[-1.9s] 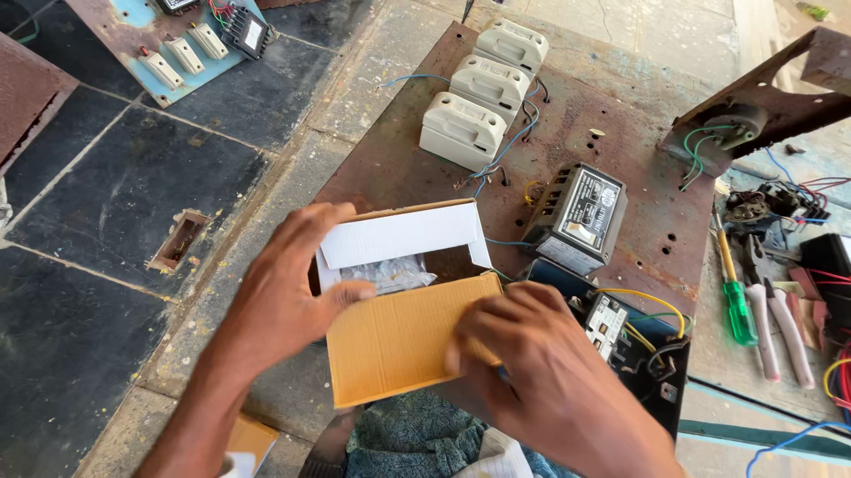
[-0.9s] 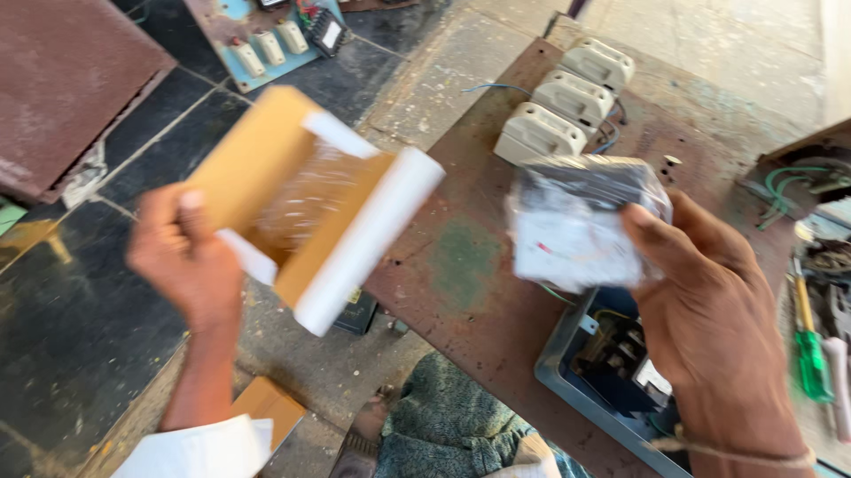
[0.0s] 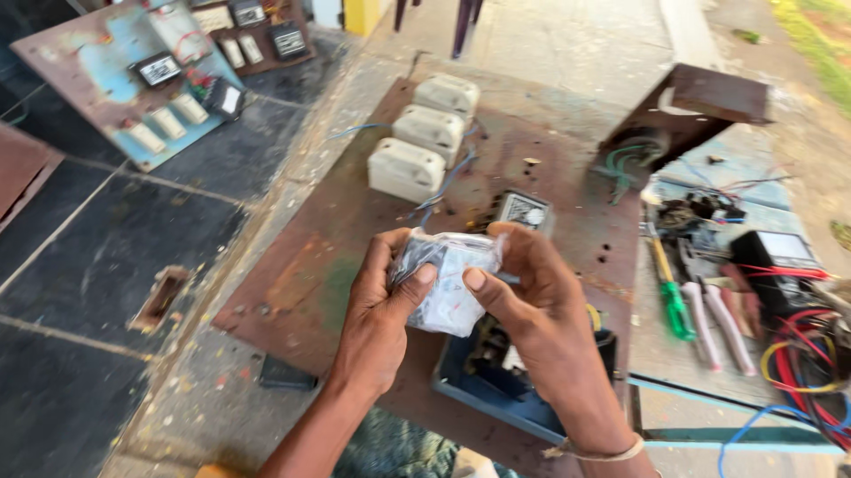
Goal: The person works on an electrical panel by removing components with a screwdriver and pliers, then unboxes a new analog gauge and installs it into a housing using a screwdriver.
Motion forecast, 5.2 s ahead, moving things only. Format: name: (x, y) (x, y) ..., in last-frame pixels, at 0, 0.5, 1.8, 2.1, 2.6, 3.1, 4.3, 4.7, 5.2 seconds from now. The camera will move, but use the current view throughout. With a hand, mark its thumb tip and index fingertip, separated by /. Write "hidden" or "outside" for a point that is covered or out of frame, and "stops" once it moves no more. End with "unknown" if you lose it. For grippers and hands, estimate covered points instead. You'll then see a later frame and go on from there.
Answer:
analog ammeter gauge: (447, 279) (535, 258) (663, 241) (664, 238) (688, 236) (673, 229) (688, 241) (657, 217) (677, 234)
clear plastic bag: (447, 276) (548, 252) (696, 239) (695, 240) (717, 221) (703, 213) (720, 225) (684, 220) (696, 234)
left hand: (432, 271)/(430, 243) (533, 276)/(501, 252) (612, 196)/(614, 201) (626, 191)/(632, 209) (688, 197)/(691, 198) (644, 174)/(642, 196) (661, 206)/(663, 199) (636, 203)/(628, 191) (649, 240)/(668, 197)
right hand: (482, 280)/(490, 247) (568, 270)/(591, 237) (740, 242)/(721, 234) (770, 214)/(745, 236) (772, 173)/(737, 207) (718, 218)/(709, 213) (800, 176)/(771, 202) (774, 217)/(724, 241) (691, 252)/(686, 235)

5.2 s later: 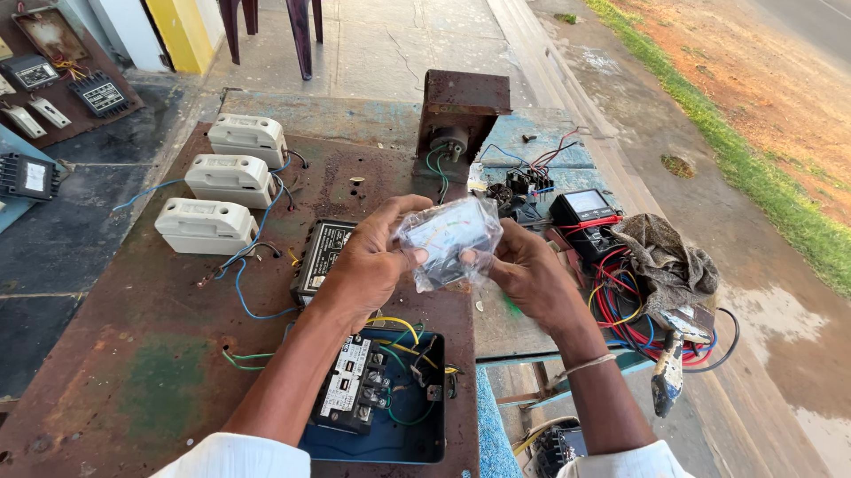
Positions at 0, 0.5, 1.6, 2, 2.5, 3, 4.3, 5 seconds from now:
analog ammeter gauge: (449, 242) (462, 255) (458, 227) (462, 232) (475, 235) (492, 242) (502, 262) (505, 267)
clear plastic bag: (449, 243) (462, 258) (453, 270) stops
left hand: (425, 255)/(432, 208) (430, 243)/(428, 255) (461, 241)/(480, 198) (443, 229)/(472, 227) (463, 239)/(487, 208) (490, 245)/(504, 216) (504, 261)/(508, 232) (505, 270)/(508, 238)
right hand: (462, 256)/(462, 238) (516, 233)/(508, 252) (530, 233)/(512, 229) (506, 217)/(485, 230) (501, 224)/(494, 228) (522, 225)/(508, 243) (525, 249)/(519, 254) (528, 255)/(521, 262)

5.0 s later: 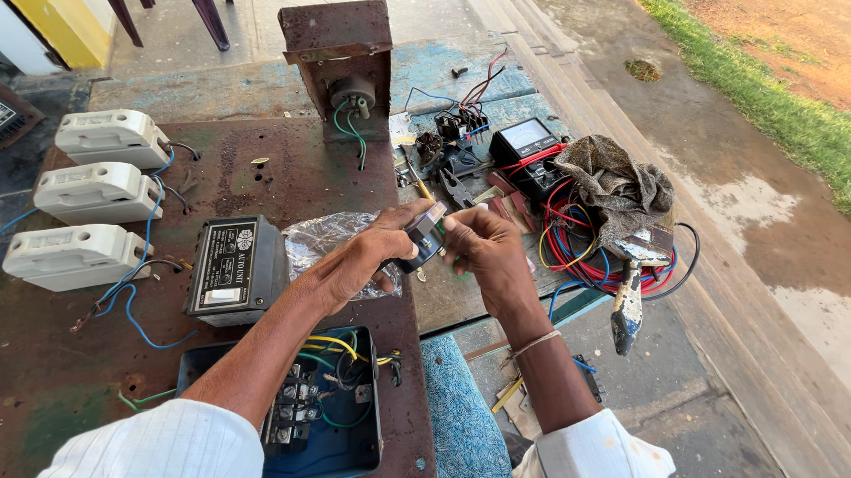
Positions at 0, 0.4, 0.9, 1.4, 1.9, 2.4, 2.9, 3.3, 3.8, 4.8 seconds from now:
analog ammeter gauge: (423, 238) (420, 239) (421, 242) (423, 246) (407, 230) (395, 221) (394, 220) (395, 222) stops
left hand: (412, 245)/(424, 203) (409, 246)/(422, 202) (409, 249)/(423, 209) (420, 255)/(425, 213) (396, 211)/(414, 230) (371, 194)/(404, 205) (369, 190)/(408, 223) (371, 190)/(410, 225) (374, 193)/(411, 225) (380, 197)/(415, 222)
right hand: (447, 220)/(444, 228) (446, 223)/(445, 228) (448, 227)/(443, 230) (452, 225)/(439, 240) (436, 270)/(443, 268) (415, 260)/(421, 253) (416, 259)/(418, 245) (414, 257)/(419, 256) (419, 253)/(424, 266) (445, 271)/(449, 266)

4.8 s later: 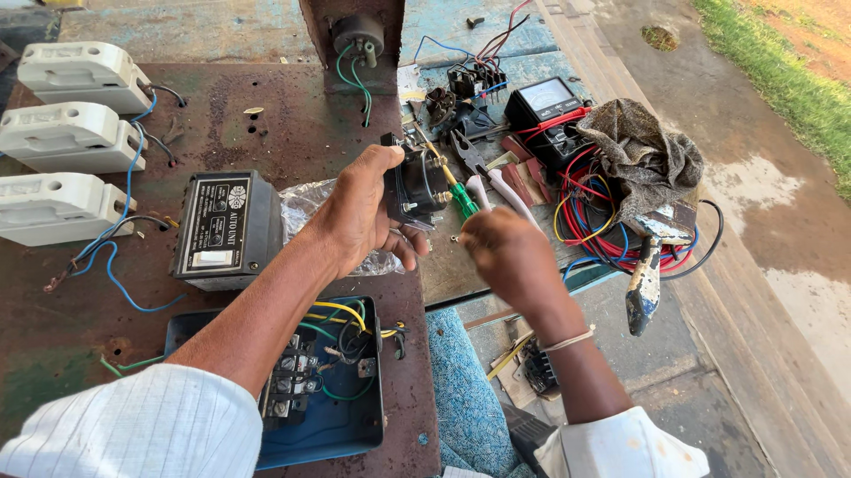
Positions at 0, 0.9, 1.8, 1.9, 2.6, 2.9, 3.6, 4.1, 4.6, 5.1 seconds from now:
analog ammeter gauge: (416, 185) (420, 189) (423, 192) (424, 193) (425, 197) (424, 193) (441, 206) (473, 195) (448, 183) (447, 189)
left hand: (396, 152)/(432, 183) (399, 156)/(435, 183) (411, 168)/(436, 159) (410, 168)/(437, 156) (412, 172)/(435, 158) (412, 167)/(436, 157) (446, 183)/(454, 150) (501, 191)/(466, 147) (447, 146)/(449, 167) (449, 154)/(450, 175)
right hand: (459, 238)/(464, 233) (437, 227)/(443, 223) (436, 226)/(434, 216) (438, 223)/(433, 218) (436, 231)/(432, 215) (436, 229)/(434, 214) (426, 233)/(420, 212) (453, 233)/(443, 211) (457, 232)/(450, 217) (447, 207)/(452, 194)

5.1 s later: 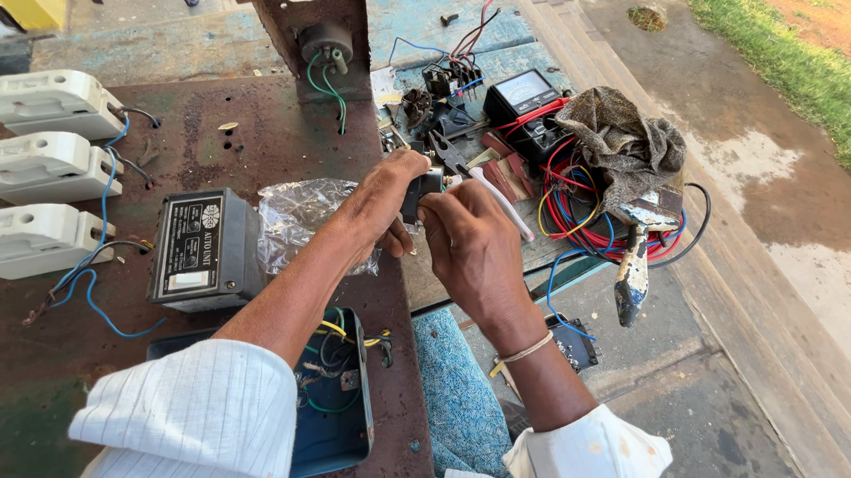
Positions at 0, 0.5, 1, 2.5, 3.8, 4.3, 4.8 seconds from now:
left hand: (419, 157)/(425, 179) (414, 152)/(424, 179) (414, 151)/(427, 185) (419, 159)/(425, 183) (421, 161)/(415, 141) (402, 152)/(423, 178) (423, 171)/(439, 161)
right hand: (421, 213)/(424, 199) (414, 234)/(440, 180) (421, 227)/(440, 172) (436, 197)/(451, 212) (432, 212)/(433, 218) (444, 243)/(456, 240) (443, 168)/(447, 162)

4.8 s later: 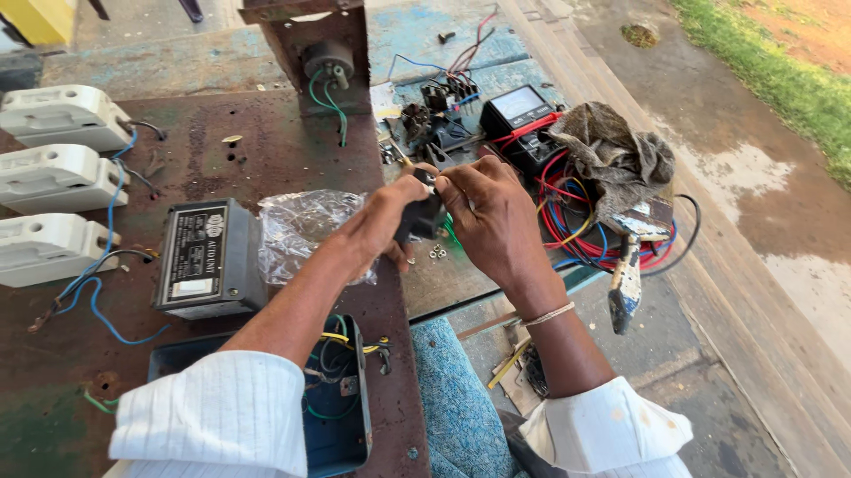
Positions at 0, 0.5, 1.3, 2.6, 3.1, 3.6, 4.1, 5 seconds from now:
analog ammeter gauge: (424, 207) (420, 209) (419, 210) (413, 198) (425, 206) (439, 219) (440, 205) (424, 191)
left hand: (421, 185)/(437, 175) (424, 187)/(436, 188) (423, 189)/(428, 189) (409, 178)/(422, 170) (436, 214)/(422, 161) (435, 261)/(456, 194) (425, 252)/(444, 166) (392, 178)/(417, 170)
right hand: (440, 182)/(444, 176) (434, 185)/(436, 175) (439, 191)/(437, 178) (442, 258)/(445, 250) (461, 240)/(467, 208) (463, 261)/(462, 219) (472, 243)/(472, 210) (478, 171)/(454, 172)

